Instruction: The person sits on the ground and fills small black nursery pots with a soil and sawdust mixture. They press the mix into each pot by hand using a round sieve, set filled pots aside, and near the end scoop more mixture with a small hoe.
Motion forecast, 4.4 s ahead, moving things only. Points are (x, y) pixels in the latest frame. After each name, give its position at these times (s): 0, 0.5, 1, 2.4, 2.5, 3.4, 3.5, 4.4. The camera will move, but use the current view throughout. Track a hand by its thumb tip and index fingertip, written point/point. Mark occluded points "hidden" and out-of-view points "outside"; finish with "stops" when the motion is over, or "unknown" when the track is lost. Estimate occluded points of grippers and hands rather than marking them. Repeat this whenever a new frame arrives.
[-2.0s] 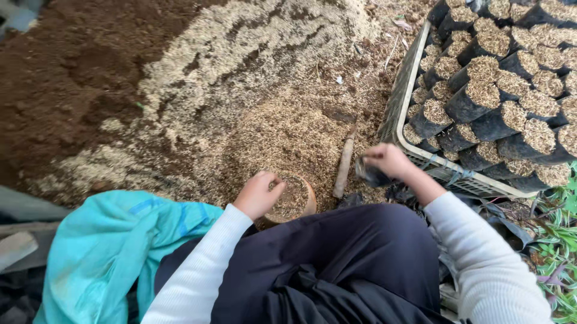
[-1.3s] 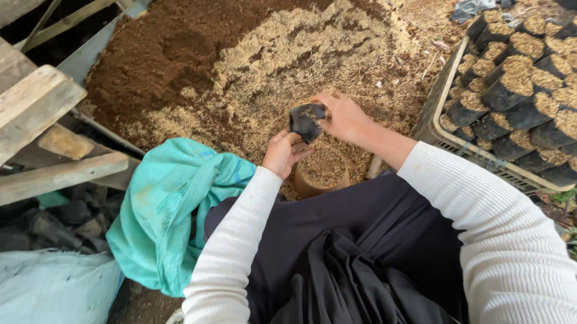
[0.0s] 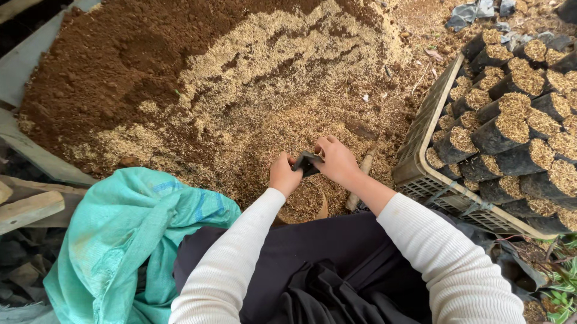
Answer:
small black plastic nursery pot: (307, 163) (307, 165) (296, 161) (317, 210) (318, 211) (309, 205) stops
left hand: (297, 169)/(290, 164) (294, 174)/(293, 163) (290, 168)/(292, 161) (301, 210)/(312, 208) (301, 210)/(312, 208) (296, 207)/(304, 201) stops
right hand: (318, 162)/(322, 153) (319, 162)/(320, 159) (307, 158)/(307, 158) (330, 173)/(328, 168) (331, 172)/(329, 169) (353, 127)/(350, 122) (320, 159)/(313, 152) (334, 182)/(326, 177)

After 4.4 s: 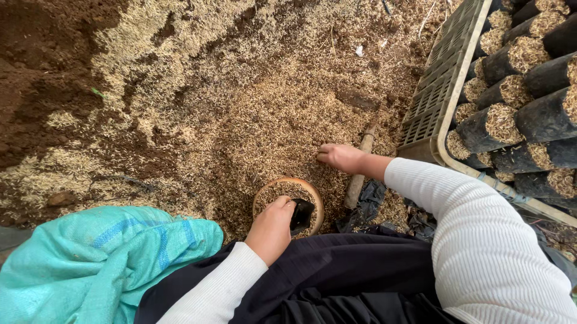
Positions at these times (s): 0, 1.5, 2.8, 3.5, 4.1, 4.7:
small black plastic nursery pot: (300, 214) (296, 208) (283, 192) (291, 195) (296, 204) (293, 207)
left hand: (284, 218)/(293, 205) (281, 205)/(287, 195) (281, 199)/(279, 192) (279, 203)/(280, 183) (284, 218)/(287, 192) (281, 205)/(291, 193)
right hand: (327, 161)/(316, 156) (324, 140)/(334, 125) (290, 192)/(277, 167) (291, 183)/(285, 171) (372, 66)/(382, 42) (285, 173)/(287, 160)

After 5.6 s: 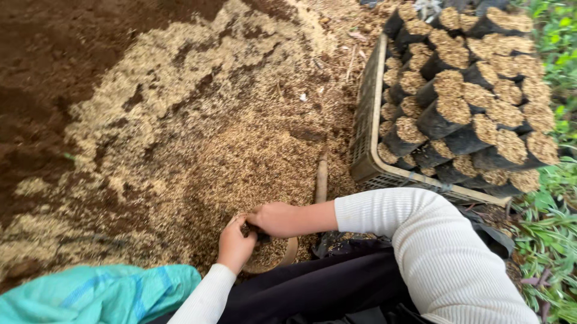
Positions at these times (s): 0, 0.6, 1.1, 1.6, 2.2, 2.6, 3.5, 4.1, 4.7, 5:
small black plastic nursery pot: (257, 234) (262, 233) (268, 235) (263, 229) (260, 229) (262, 232) (266, 229) (258, 230) (265, 233) (270, 241)
left hand: (254, 230)/(249, 216) (252, 233)/(251, 218) (253, 237)/(257, 227) (252, 234)/(251, 224) (253, 236)/(251, 218) (252, 237)/(254, 222) (265, 243)/(265, 234) (259, 234)/(247, 236) (273, 242)/(279, 250) (271, 241)/(278, 247)
right hand: (263, 230)/(256, 221) (268, 217)/(263, 222) (255, 210)/(261, 196) (250, 201)/(247, 195) (256, 217)/(254, 210) (252, 222)/(258, 215) (267, 190)/(265, 193) (245, 215)/(240, 208) (273, 236)/(257, 226) (274, 237)/(264, 234)

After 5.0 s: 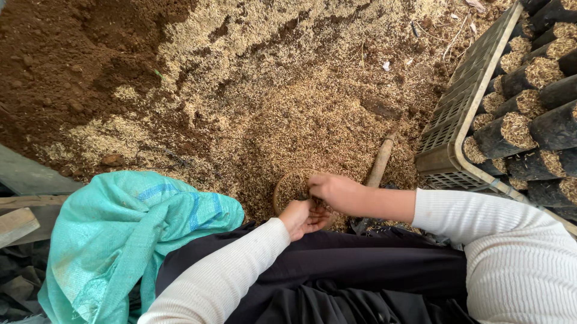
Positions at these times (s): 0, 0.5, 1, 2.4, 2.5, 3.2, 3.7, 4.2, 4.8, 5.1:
left hand: (316, 203)/(321, 210) (305, 189)/(296, 197) (304, 195)/(293, 204) (313, 202)/(321, 212) (312, 201)/(321, 211) (313, 207)/(320, 218) (319, 209)/(330, 216) (313, 208)/(310, 213) (307, 199)/(312, 205) (307, 202)/(317, 206)
right hand: (323, 200)/(314, 195) (328, 174)/(323, 175) (321, 170)/(327, 178) (322, 196)/(307, 190) (322, 198)/(306, 194) (316, 191)/(307, 189) (334, 250)/(328, 241) (338, 177)/(327, 174) (328, 212)/(316, 204) (319, 189)/(309, 187)

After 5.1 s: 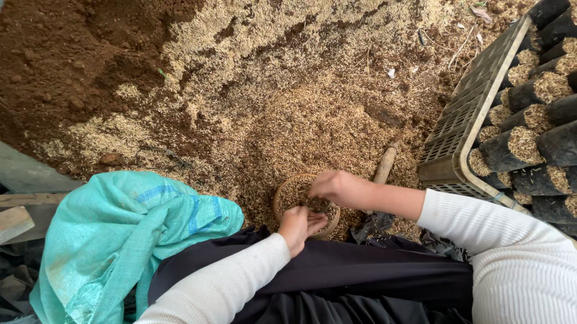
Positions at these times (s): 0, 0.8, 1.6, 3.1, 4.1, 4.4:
left hand: (307, 208)/(317, 212) (308, 202)/(303, 212) (307, 208)/(305, 214) (306, 209)/(315, 217) (299, 198)/(293, 204) (302, 195)/(292, 200)
right hand: (321, 196)/(311, 193) (334, 177)/(303, 179) (331, 191)/(326, 184) (321, 204)/(311, 203) (333, 194)/(308, 183) (337, 224)/(329, 213)

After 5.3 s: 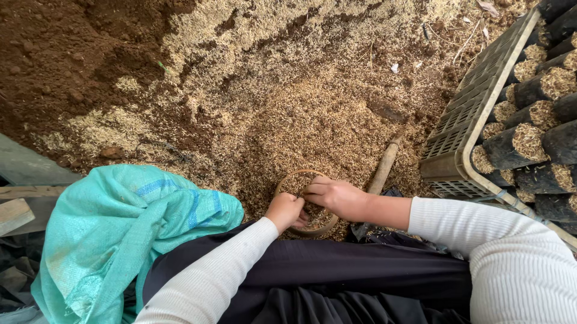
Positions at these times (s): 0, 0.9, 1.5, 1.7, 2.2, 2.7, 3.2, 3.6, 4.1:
small black plastic nursery pot: (309, 202) (314, 202) (312, 203) (312, 204) (313, 197) (331, 183) (382, 171) (511, 144) outside
left hand: (301, 199)/(304, 210) (303, 202)/(307, 214) (302, 196)/(296, 204) (303, 197)/(301, 203) (300, 193)/(295, 195) (318, 168)/(311, 174) (345, 160)/(354, 164) (306, 154)/(310, 158) (288, 173)/(297, 170)
right hand: (324, 203)/(307, 197) (322, 194)/(305, 195) (321, 194)/(309, 192) (320, 200)/(309, 198) (318, 189)/(319, 180) (345, 173)/(352, 183) (410, 164)/(406, 175) (556, 155)/(533, 149) outside

